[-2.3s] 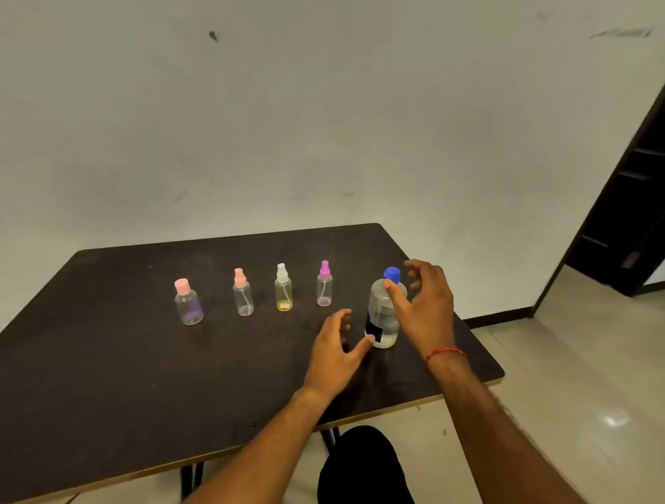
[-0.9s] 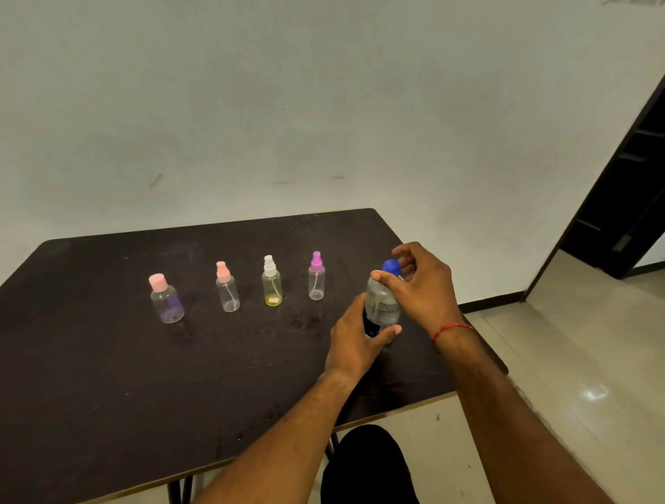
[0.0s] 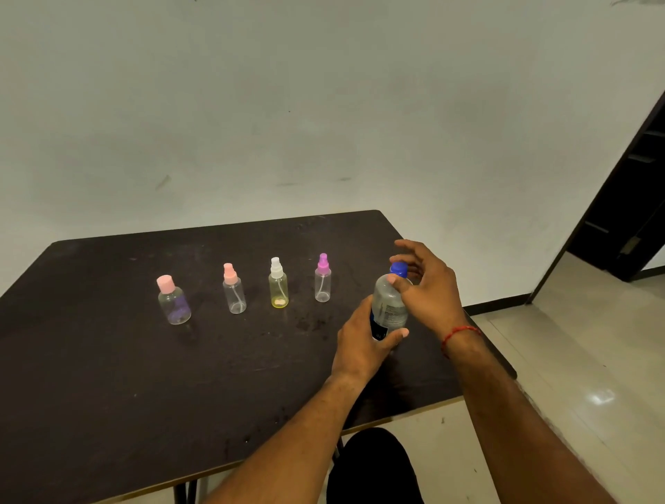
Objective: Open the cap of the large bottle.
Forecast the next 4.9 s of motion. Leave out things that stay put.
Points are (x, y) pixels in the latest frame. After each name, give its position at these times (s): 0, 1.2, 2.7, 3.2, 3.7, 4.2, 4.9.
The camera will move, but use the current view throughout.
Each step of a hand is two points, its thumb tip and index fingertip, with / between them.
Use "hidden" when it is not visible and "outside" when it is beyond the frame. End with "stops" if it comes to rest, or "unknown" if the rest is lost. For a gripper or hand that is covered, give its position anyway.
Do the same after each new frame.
blue screw cap: (399, 270) (399, 269) (396, 267) (397, 267) (399, 266) (430, 317) (417, 344)
left hand: (408, 330)/(386, 296) (409, 332)/(386, 298) (408, 324)/(384, 290) (405, 326)/(386, 295) (405, 326)/(384, 293) (402, 329)/(381, 295) (401, 329)/(373, 289)
right hand: (387, 277)/(396, 244) (384, 271)/(398, 256) (379, 274)/(389, 246) (389, 282)/(382, 255) (395, 281)/(384, 263) (419, 321)/(428, 308) (412, 356)/(428, 327)

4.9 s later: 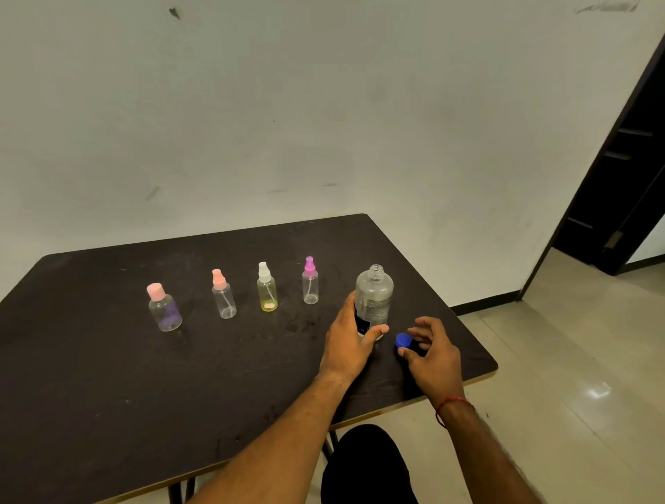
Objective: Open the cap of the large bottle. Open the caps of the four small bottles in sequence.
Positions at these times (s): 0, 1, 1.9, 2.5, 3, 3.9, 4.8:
small clear bottle: (310, 288) (305, 289) (291, 305) stops
purple spray cap with tube: (310, 264) (309, 260) (299, 279) (296, 280) (297, 281) (299, 282) (330, 269)
left hand: (387, 326)/(359, 288) (301, 308)/(290, 296) (302, 312)/(299, 300) (304, 312)/(300, 302) (302, 311)/(299, 300) (306, 312)/(301, 302) (300, 311)/(292, 301)
right hand: (398, 351)/(413, 323) (302, 263)/(310, 244) (286, 287)/(296, 286) (292, 292)/(283, 284) (292, 297)/(280, 283) (292, 295)/(287, 285) (325, 269)/(320, 263)

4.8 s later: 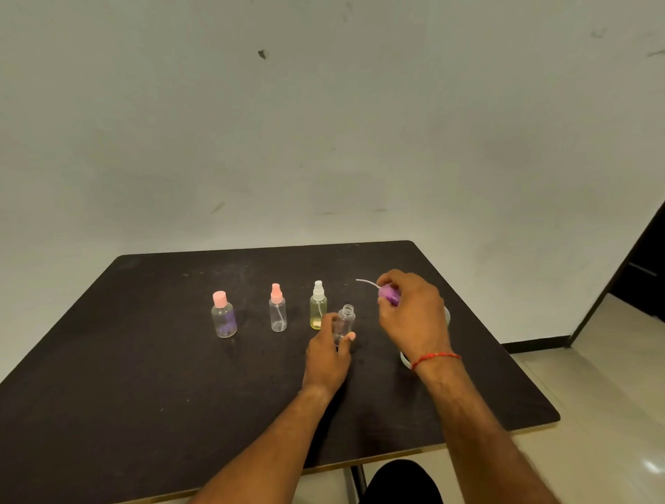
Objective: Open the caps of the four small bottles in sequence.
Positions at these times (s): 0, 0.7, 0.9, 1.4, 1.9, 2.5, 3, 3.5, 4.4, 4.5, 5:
small clear bottle: (344, 323) (349, 313) (352, 308) stops
purple spray cap with tube: (390, 294) (366, 329) (367, 324) (367, 322) (366, 324) hidden hidden (368, 324) stops
small yellowish bottle: (318, 312) (318, 312) (318, 312) (318, 312) (318, 312) (318, 312) (317, 311) (309, 315) (310, 328) stops
left hand: (350, 333)/(343, 322) (356, 326)/(350, 316) (358, 320)/(352, 310) (362, 317)/(356, 306) (364, 316)/(353, 306) (337, 331)/(325, 320) (311, 329)/(296, 316) (310, 329)/(292, 308) (322, 333)/(312, 320) stops
right hand: (385, 294)/(380, 288) (365, 331)/(367, 329) (367, 324)/(368, 324) (367, 322)/(371, 318) (365, 326)/(371, 319) (346, 330)/(355, 324) (315, 298)/(328, 290) (304, 295)/(315, 297) (313, 307)/(312, 305) (315, 309)/(311, 306) (305, 307)/(311, 305)

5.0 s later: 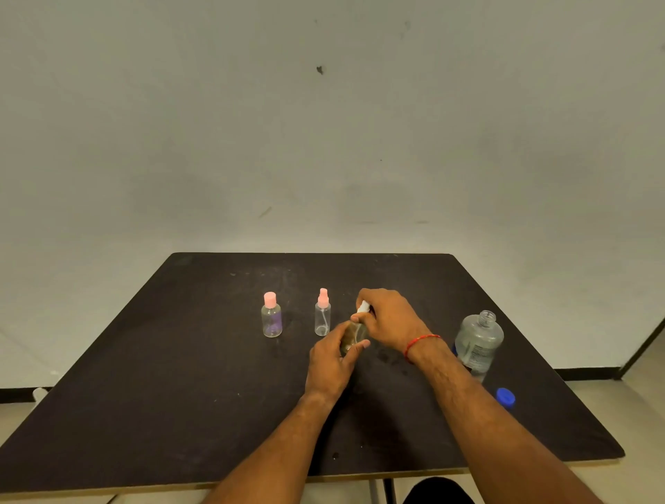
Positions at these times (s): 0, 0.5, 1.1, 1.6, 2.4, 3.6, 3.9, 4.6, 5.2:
small yellowish bottle: (353, 334) (354, 335) (352, 337) (352, 337) (348, 328) (353, 318) stops
white spray cap with tube: (364, 308) (368, 307) (365, 309) (365, 308) (403, 301) (379, 340) stops
left hand: (368, 339)/(358, 326) (369, 340)/(359, 324) (369, 340)/(361, 325) (368, 338)/(359, 324) (358, 338)/(349, 328) (362, 327)/(353, 316) (364, 326)/(355, 315) (365, 326)/(357, 318) (354, 335)/(336, 318)
right hand: (354, 313)/(359, 311) (350, 311)/(361, 309) (352, 317)/(358, 311) (351, 316)/(358, 310) (401, 306)/(393, 299) (373, 343)/(375, 337) stops

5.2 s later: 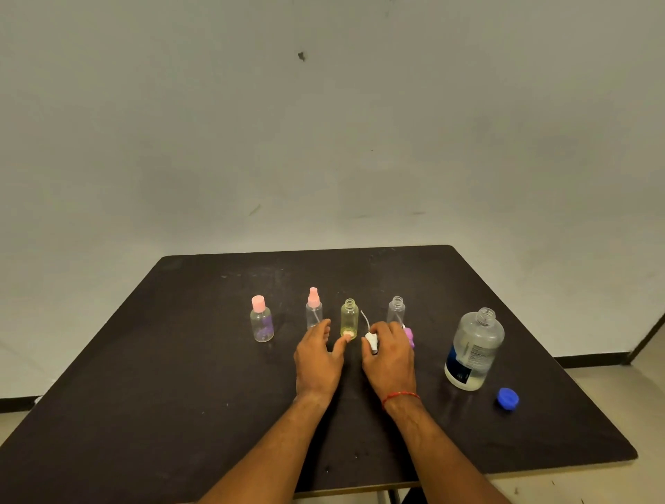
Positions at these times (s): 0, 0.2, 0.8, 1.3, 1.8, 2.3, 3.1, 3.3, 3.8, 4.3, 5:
small clear bottle: (314, 316) (314, 316) (314, 316) (314, 319) (308, 335) (310, 340) stops
pink spray cap with tube: (314, 296) (314, 296) (314, 296) (314, 300) (320, 315) stops
left hand: (348, 336)/(329, 319) (335, 341)/(318, 325) (327, 331)/(301, 313) (325, 322)/(316, 320) (324, 335)/(318, 323) (327, 341)/(322, 321) (322, 343)/(320, 326) stops
right hand: (363, 343)/(368, 335) (360, 347)/(364, 340) (342, 370)/(344, 363) (343, 368)/(344, 361) (319, 324)/(333, 315) (320, 319)/(324, 323) (319, 327)/(312, 319) (308, 329)/(306, 300) (309, 325)/(309, 305) (311, 325)/(312, 304) (305, 322)/(314, 308)

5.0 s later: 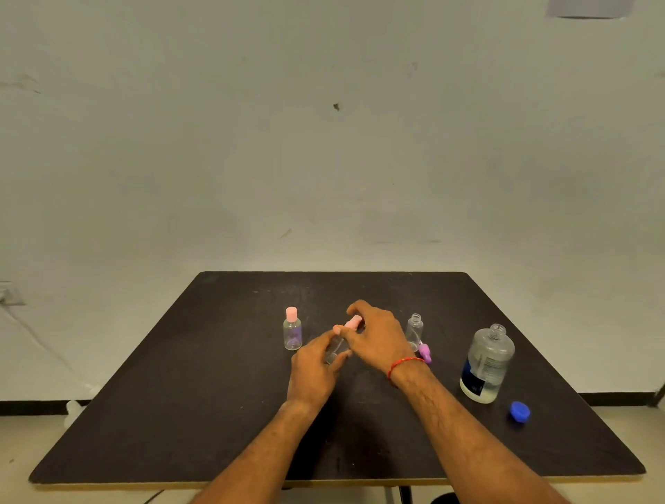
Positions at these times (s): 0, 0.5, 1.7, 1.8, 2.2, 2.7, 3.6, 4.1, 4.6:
small clear bottle: (336, 347) (337, 342) (327, 338) (326, 336) stops
pink spray cap with tube: (352, 324) (360, 321) (358, 360) (357, 359) (355, 356) stops
left hand: (348, 354)/(344, 334) (346, 353)/(337, 332) (336, 347)/(330, 341) (335, 344)/(329, 338) (338, 340)/(331, 329) (340, 340)/(332, 329) (340, 341)/(334, 332) (339, 342)/(329, 332) (318, 352)/(302, 338)
right hand: (337, 329)/(345, 317) (361, 332)/(350, 322) (355, 360)/(361, 359) (355, 359)/(359, 356) (354, 354)/(357, 356) (351, 353)/(356, 353) stops

